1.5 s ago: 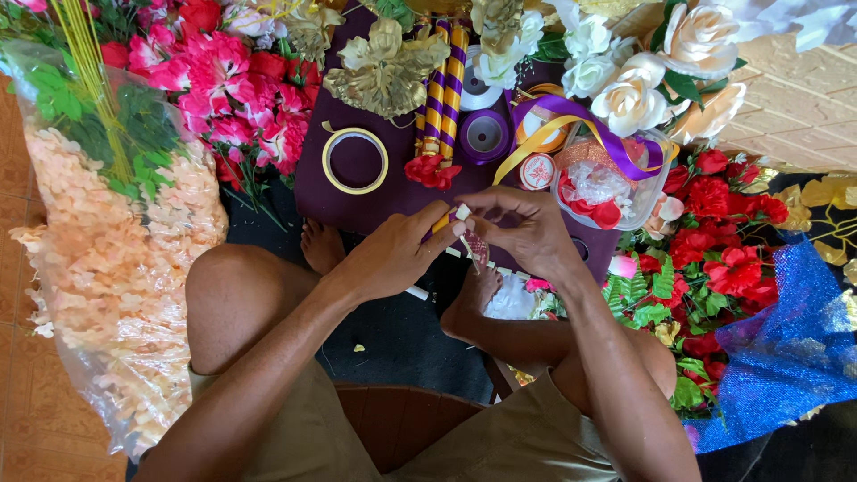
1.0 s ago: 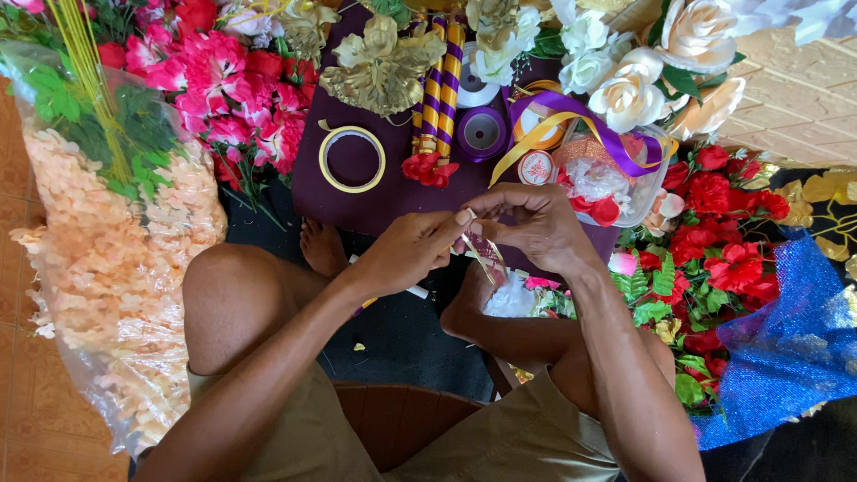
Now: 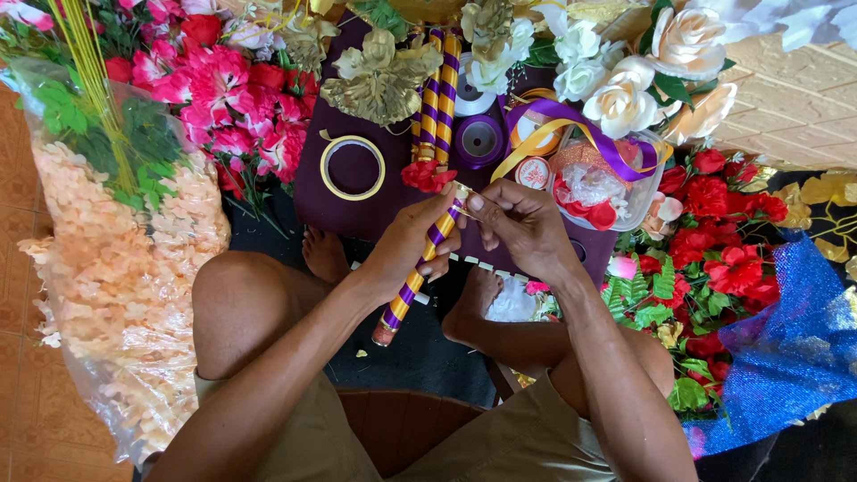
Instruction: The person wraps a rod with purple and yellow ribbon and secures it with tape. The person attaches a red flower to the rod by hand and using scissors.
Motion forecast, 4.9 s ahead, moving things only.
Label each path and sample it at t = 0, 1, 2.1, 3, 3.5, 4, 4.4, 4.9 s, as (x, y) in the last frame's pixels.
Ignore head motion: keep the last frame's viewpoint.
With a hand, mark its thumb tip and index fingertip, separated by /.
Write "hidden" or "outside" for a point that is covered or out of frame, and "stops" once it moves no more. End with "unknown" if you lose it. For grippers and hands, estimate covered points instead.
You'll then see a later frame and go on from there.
purple and yellow striped rod: (420, 265) (418, 278) (417, 276) (413, 285) (429, 264) (431, 245) (424, 267) (420, 271)
patterned paper strip with gold edges: (465, 194) (468, 205) (462, 200) (461, 211) (466, 197) (478, 204) (469, 198) (461, 197)
left hand: (446, 187)/(464, 221) (453, 192)/(467, 240) (433, 176)/(442, 236) (448, 192)/(444, 248) (454, 193)/(448, 185) (454, 188)/(459, 194) (446, 179)/(461, 206) (444, 182)/(459, 220)
right hand: (471, 202)/(474, 220) (476, 210)/(461, 198) (473, 203)/(471, 212) (469, 217)/(458, 209) (471, 203)/(467, 196) (468, 199)/(465, 204) (468, 191)/(468, 206) (465, 195)/(459, 180)

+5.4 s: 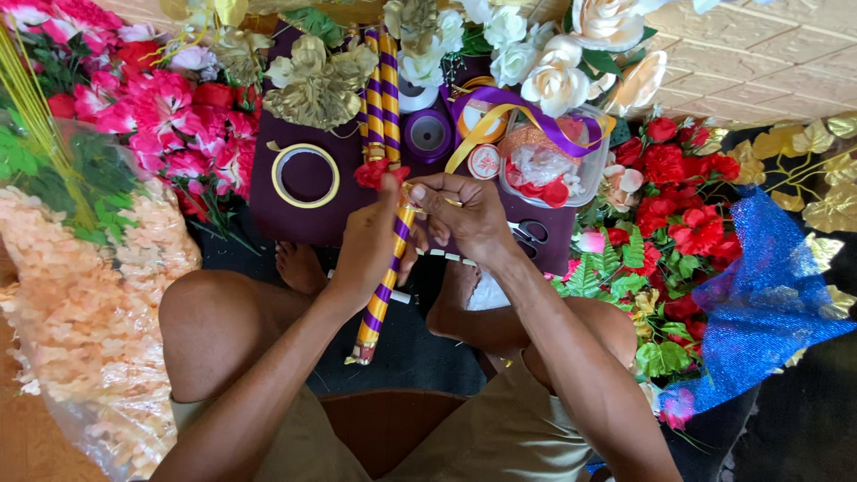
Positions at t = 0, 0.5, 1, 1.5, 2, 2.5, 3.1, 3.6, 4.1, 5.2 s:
left hand: (391, 180)/(419, 229) (397, 197)/(409, 221) (378, 190)/(403, 212) (380, 191)/(406, 212) (384, 178)/(403, 226) (395, 173)/(422, 235) (385, 203)/(407, 222) (387, 204)/(406, 226) (389, 182)/(399, 238) (395, 188)/(409, 236)
right hand: (412, 193)/(406, 185) (410, 192)/(409, 187) (416, 186)/(416, 216) (415, 182)/(418, 216) (411, 187)/(411, 217) (416, 185)/(406, 214) (403, 188)/(399, 209) (416, 186)/(405, 213) (418, 188)/(407, 205) (418, 185)/(414, 213)

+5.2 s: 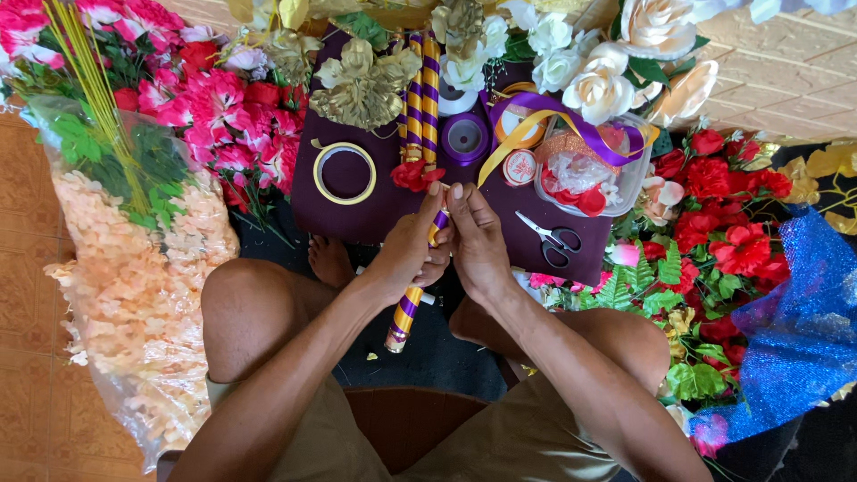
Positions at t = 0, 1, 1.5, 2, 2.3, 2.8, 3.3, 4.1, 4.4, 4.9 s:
purple and yellow striped rod: (420, 273) (393, 273) (383, 272) (380, 270) (380, 268) (388, 261) (389, 260) (401, 265) (410, 267) (411, 268)
small white piece of tape: hidden hidden hidden hidden (453, 240) (439, 223) (438, 225) (441, 198) (437, 197) (441, 190)
left hand: (431, 188)/(441, 236) (417, 186)/(415, 235) (418, 195)/(417, 241) (417, 195)/(417, 243) (416, 197)/(416, 248) (385, 201)/(401, 222) (381, 201)/(402, 219) (423, 182)/(418, 232) (432, 182)/(432, 237) (436, 183)/(433, 237)
right hand: (454, 186)/(449, 213) (443, 193)/(440, 215) (447, 252)/(445, 243) (446, 252)/(448, 249) (451, 243)/(451, 240) (442, 227)/(443, 222) (439, 230)/(437, 225) (448, 201)/(449, 204) stops

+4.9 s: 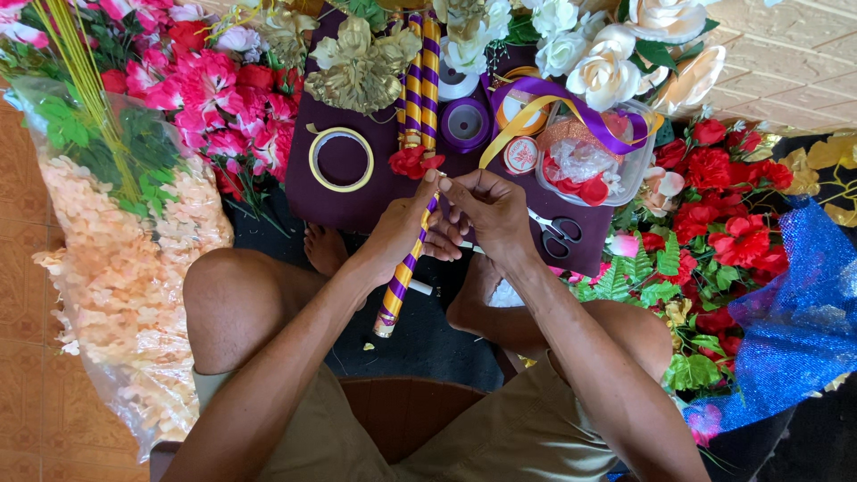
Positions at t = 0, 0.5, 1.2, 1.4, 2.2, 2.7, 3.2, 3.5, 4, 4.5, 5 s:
purple and yellow striped rod: (410, 256) (412, 261) (416, 258) (411, 259) (392, 222) (409, 198) (434, 275) (422, 252) (413, 249) (413, 237) (415, 240)
red artificial flower: (593, 191) (593, 191) (593, 191) (593, 191) (593, 191) (593, 191) (593, 191) (593, 191) (593, 191) (593, 191) (622, 180)
left hand: (435, 169)/(432, 224) (438, 173)/(435, 227) (436, 186)/(450, 220) (434, 186)/(444, 217) (372, 142)/(400, 177) (333, 123)/(423, 157) (478, 229)/(484, 265) (463, 202)/(464, 245) (453, 200)/(451, 233) (447, 176)/(447, 209) (449, 178)/(447, 208)
right hand: (441, 186)/(446, 189) (438, 188)/(445, 195) (439, 188)/(437, 181) (444, 186)/(441, 180) (418, 220)/(408, 240) (476, 234)/(464, 209) (475, 259)/(461, 236) (471, 228)/(453, 207) (486, 176)/(470, 194) (575, 196)/(598, 192) (626, 170)/(627, 167)

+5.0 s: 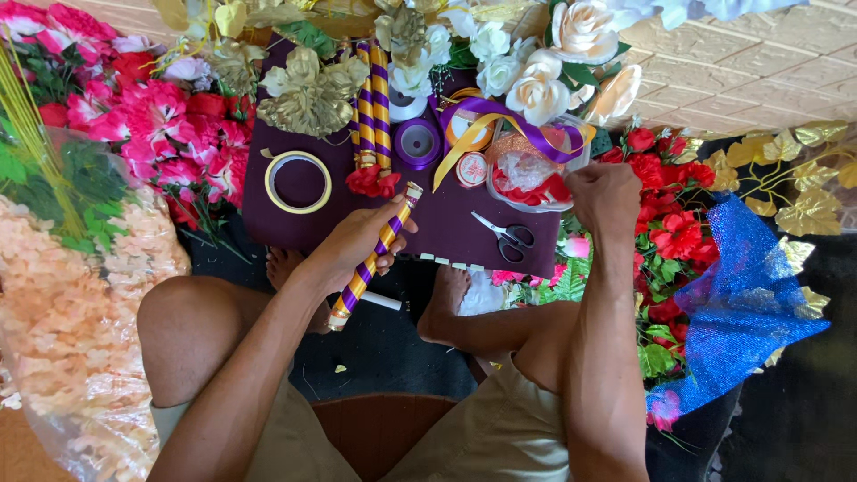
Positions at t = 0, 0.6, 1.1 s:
red artificial flower: (558, 189) (449, 137) (396, 170)
left hand: (403, 196)/(404, 224) (402, 182)/(422, 235) (386, 176)/(404, 243)
right hand: (568, 179)/(569, 177) (476, 167)/(472, 158) (418, 201)/(432, 202)

